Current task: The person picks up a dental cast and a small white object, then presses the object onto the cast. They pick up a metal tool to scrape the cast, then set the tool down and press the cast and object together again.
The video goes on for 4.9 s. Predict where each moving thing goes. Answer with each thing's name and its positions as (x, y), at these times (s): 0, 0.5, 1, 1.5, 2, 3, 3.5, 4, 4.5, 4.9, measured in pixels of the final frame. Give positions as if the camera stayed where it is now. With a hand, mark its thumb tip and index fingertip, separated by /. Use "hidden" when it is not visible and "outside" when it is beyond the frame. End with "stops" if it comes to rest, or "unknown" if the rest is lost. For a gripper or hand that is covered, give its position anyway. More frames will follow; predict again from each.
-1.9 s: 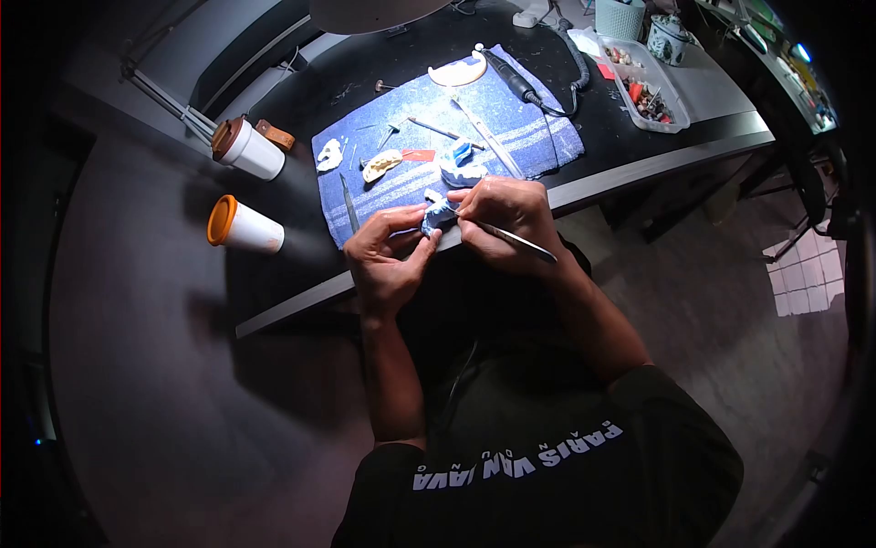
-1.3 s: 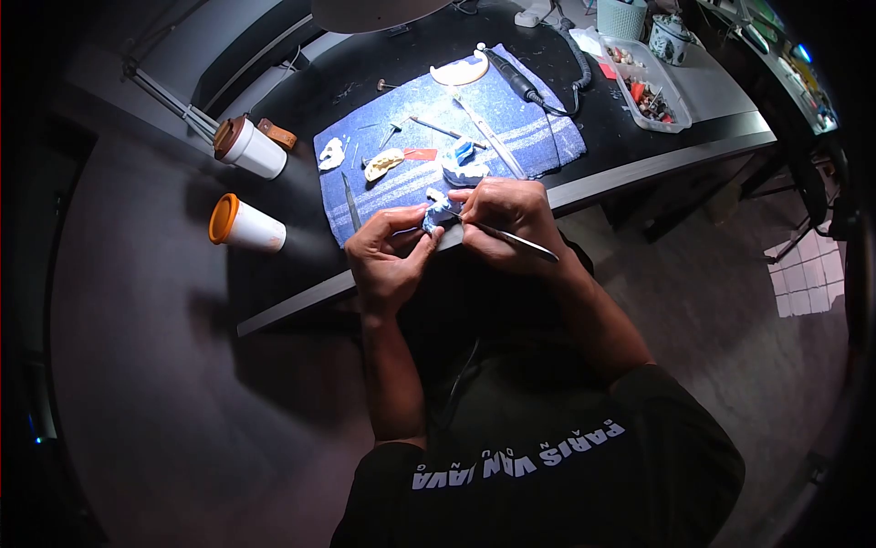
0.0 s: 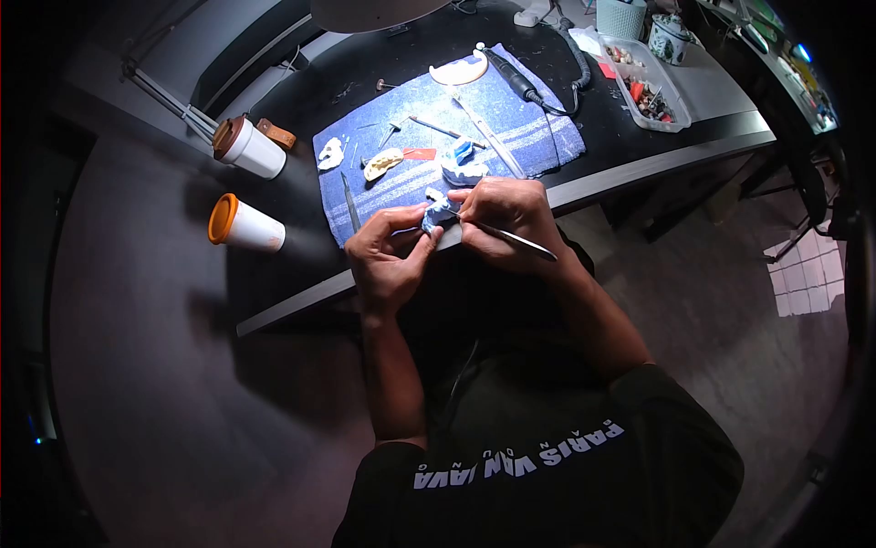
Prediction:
blue dental cast with white teeth: (439, 215) (437, 214) (436, 214) (436, 210) (436, 211) (437, 211) (437, 213) (384, 193) (393, 203) (400, 206)
metal scraping tool: (509, 237) (509, 235) (512, 234) (511, 233) (511, 233) (515, 231) (514, 229) (540, 148) (539, 144) (537, 139)
left hand: (435, 230)/(425, 212) (430, 226)/(419, 208) (426, 225)/(417, 209) (423, 225)/(418, 208) (421, 226)/(420, 210) (424, 224)/(418, 210) (425, 223)/(416, 211) (371, 190)/(366, 185) (376, 192)/(374, 188) (382, 190)/(382, 188)
right hand: (467, 220)/(472, 219) (469, 220)/(476, 218) (470, 218)/(475, 217) (468, 220)/(472, 217) (467, 221)/(474, 219) (472, 219)/(479, 220) (469, 221)/(476, 215) (510, 136)/(514, 132) (511, 147)/(512, 138) (511, 145)/(514, 134)

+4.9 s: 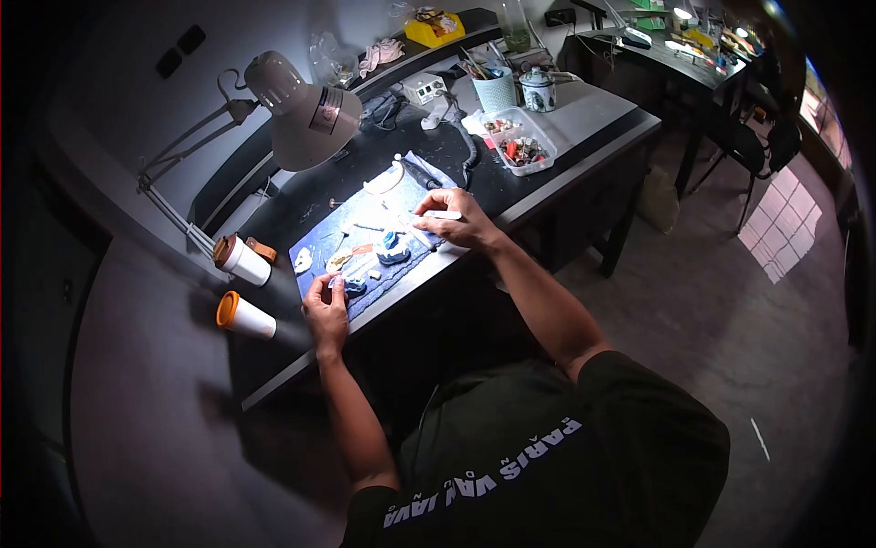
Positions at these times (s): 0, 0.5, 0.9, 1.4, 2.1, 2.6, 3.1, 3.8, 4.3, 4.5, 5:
blue dental cast with white teeth: (353, 286) (353, 286) (336, 291) (338, 290) (356, 287) stops
metal scraping tool: (437, 215) (426, 215) (427, 223) (430, 233) stops
left hand: (339, 277)/(340, 277) (340, 281)/(337, 274) (345, 281)/(336, 272) (349, 281)/(338, 275) (350, 281)/(341, 276) (346, 285)/(337, 279) (344, 285)/(338, 280) (337, 290)/(331, 289) (407, 326)/(376, 311) stops
right hand: (415, 225)/(420, 216) (405, 236)/(417, 202) (413, 240)/(417, 220) (427, 226)/(430, 223) (454, 242)/(453, 240) (455, 247)/(454, 246) (457, 249)/(457, 247) (463, 258)/(459, 251) (462, 288)/(449, 261) stops

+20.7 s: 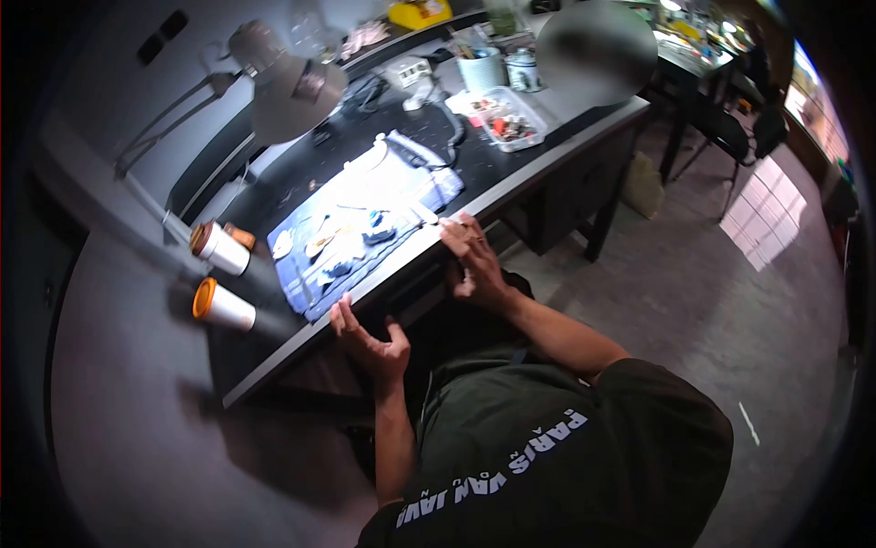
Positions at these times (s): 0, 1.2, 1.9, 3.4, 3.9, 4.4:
small white piece: (359, 264) hidden hidden (326, 265) stops
left hand: (386, 320)/(341, 299) (386, 328)/(361, 299) (382, 326)/(357, 296) (328, 275)/(320, 265) (325, 269)/(322, 262) (333, 278)/(323, 261)
right hand: (457, 262)/(444, 233) (383, 248)/(376, 237) (363, 261)/(367, 250) (338, 267)/(337, 259) (344, 270)/(327, 250) (336, 268)/(332, 259)

